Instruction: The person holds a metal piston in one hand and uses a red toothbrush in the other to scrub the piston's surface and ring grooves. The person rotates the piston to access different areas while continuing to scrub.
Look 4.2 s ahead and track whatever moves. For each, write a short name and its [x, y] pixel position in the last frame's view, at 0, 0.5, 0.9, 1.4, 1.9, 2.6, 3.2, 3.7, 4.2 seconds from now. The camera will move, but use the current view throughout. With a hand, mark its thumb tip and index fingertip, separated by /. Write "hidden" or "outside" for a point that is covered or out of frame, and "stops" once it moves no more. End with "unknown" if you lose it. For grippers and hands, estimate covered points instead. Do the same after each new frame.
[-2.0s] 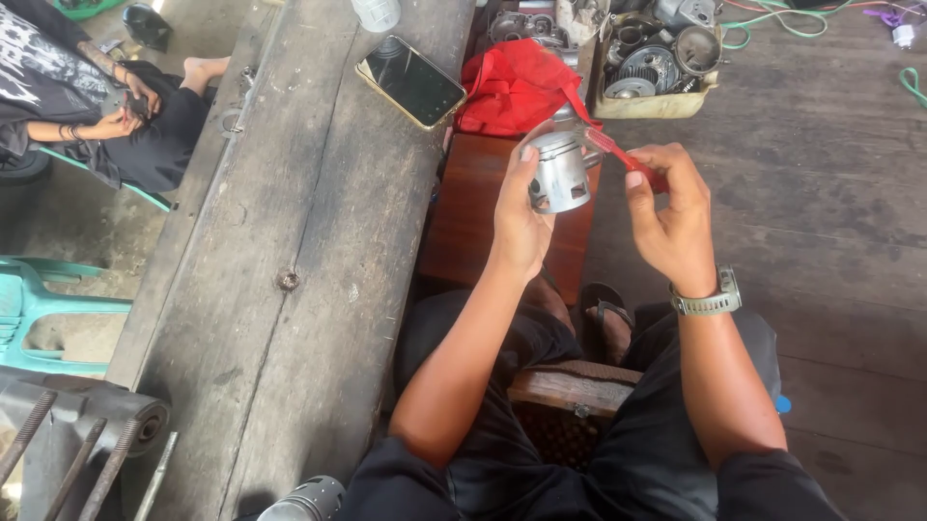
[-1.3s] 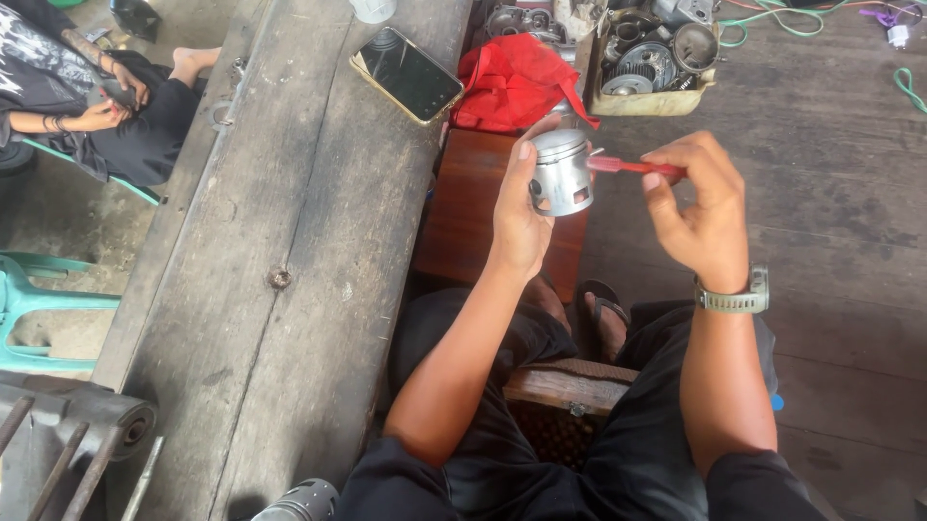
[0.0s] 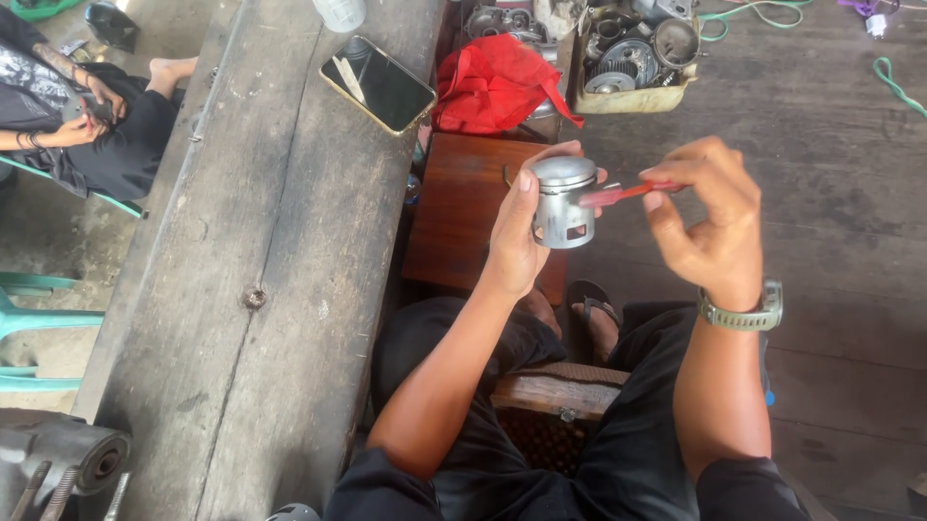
red toothbrush: [637, 190] [626, 201] [637, 200] [643, 188] [623, 195] [618, 196] [632, 188] [619, 199] [642, 185]
left hand: [528, 174]/[579, 150] [531, 177]/[574, 141] [538, 183]/[583, 149] [540, 188]/[569, 141] [549, 189]/[577, 148] [540, 192]/[561, 149] [537, 190]/[554, 135] [535, 190]/[553, 137] [523, 194]/[549, 133]

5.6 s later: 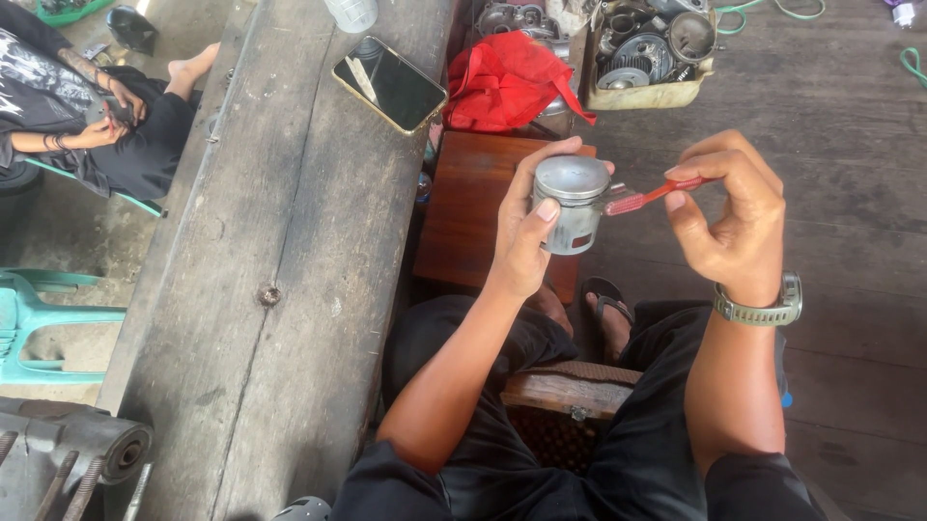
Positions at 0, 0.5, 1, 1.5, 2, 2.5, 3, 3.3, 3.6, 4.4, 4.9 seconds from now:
red toothbrush: [659, 192] [655, 197] [664, 188] [658, 191] [652, 194] [653, 187] [636, 184] [651, 194] [652, 202] [647, 208] [653, 199]
left hand: [557, 202]/[579, 146] [558, 201]/[585, 142] [551, 197]/[591, 152] [548, 193]/[595, 155] [551, 192]/[593, 150] [553, 186]/[593, 150] [548, 176]/[582, 141] [546, 186]/[579, 140] [557, 192]/[589, 142] [544, 195]/[598, 150] [547, 202]/[599, 152]
right hand: [673, 185]/[676, 178] [669, 190]/[671, 183] [679, 183]/[685, 176] [672, 186]/[678, 180] [666, 190]/[671, 182] [668, 187]/[669, 178] [654, 190]/[646, 176] [665, 200]/[662, 185] stops

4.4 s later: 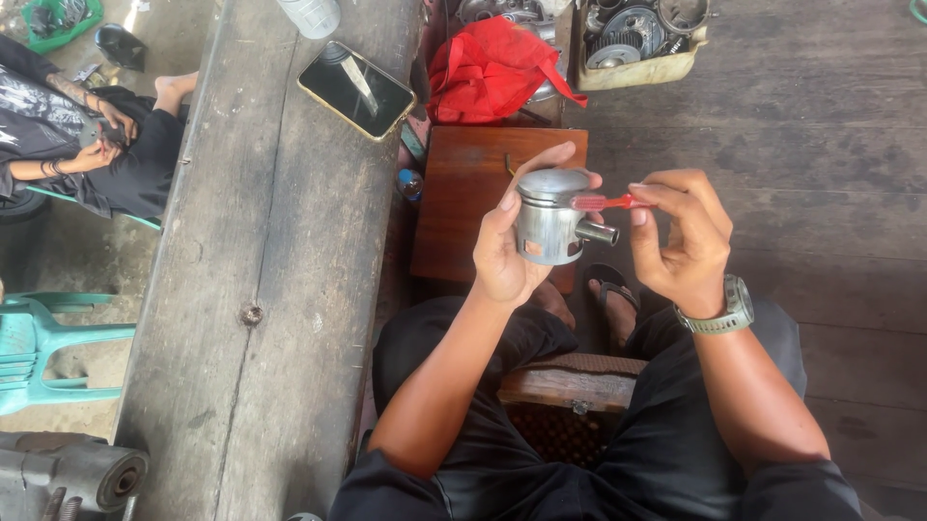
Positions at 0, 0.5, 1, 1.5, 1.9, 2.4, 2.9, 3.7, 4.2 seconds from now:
left hand: [512, 198]/[566, 146] [515, 205]/[567, 148] [523, 207]/[570, 149] [519, 210]/[569, 152] [522, 211]/[573, 151] [523, 211]/[572, 154] [526, 212]/[578, 156] [530, 214]/[580, 156] [535, 218]/[583, 161]
right hand: [642, 203]/[631, 185] [646, 196]/[635, 179] [648, 201]/[630, 185] [659, 192]/[641, 176] [658, 195]/[638, 181] [661, 188]/[640, 171] [655, 200]/[637, 185] [661, 198]/[641, 185] [672, 190]/[648, 176]

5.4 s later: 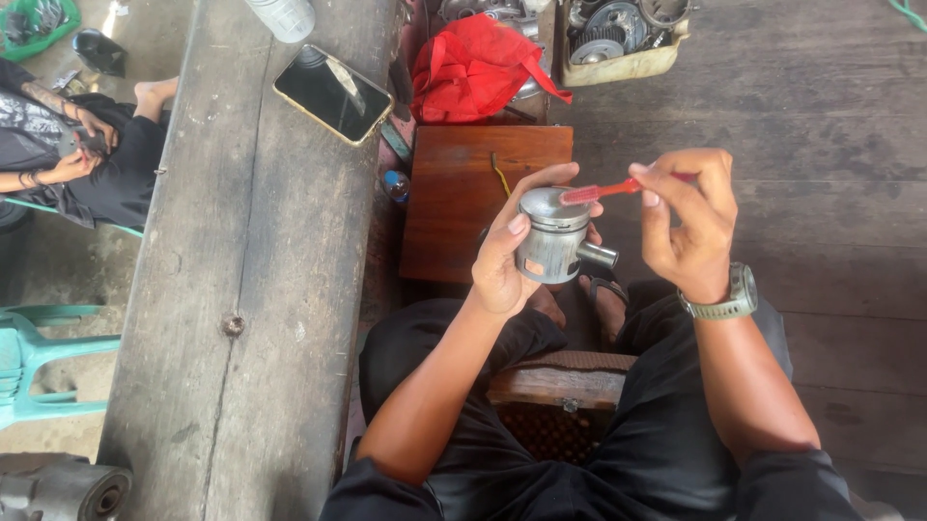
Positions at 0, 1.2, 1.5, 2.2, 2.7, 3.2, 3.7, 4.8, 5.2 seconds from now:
red toothbrush: [623, 187] [617, 214] [620, 211] [620, 215] [613, 221] [623, 213] [622, 211] [626, 203] [612, 221]
left hand: [526, 228]/[571, 170] [526, 223]/[571, 168] [529, 228]/[578, 172] [531, 228]/[582, 177] [533, 229]/[584, 178] [536, 229]/[587, 178] [539, 230]/[590, 182] [529, 219]/[585, 177] [531, 218]/[583, 172]
right hand: [655, 186]/[630, 169] [646, 207]/[625, 191] [651, 205]/[631, 190] [646, 209]/[627, 193] [641, 214]/[622, 197] [651, 207]/[630, 189] [651, 203]/[630, 189] [652, 197]/[635, 184] [639, 215]/[624, 199]

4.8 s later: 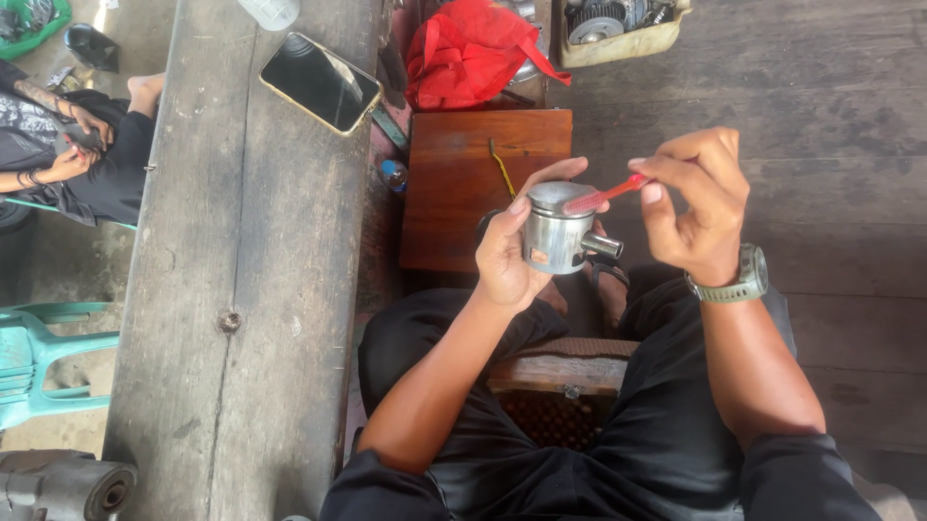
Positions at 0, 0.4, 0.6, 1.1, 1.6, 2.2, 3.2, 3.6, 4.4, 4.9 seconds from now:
red toothbrush: [621, 188] [607, 207] [612, 200] [626, 187] [622, 185] [615, 194] stops
right hand: [649, 181]/[631, 168] [635, 201]/[620, 184] [640, 195]/[622, 177] [650, 184]/[634, 168] [646, 181]/[631, 168] [643, 189]/[631, 176] stops

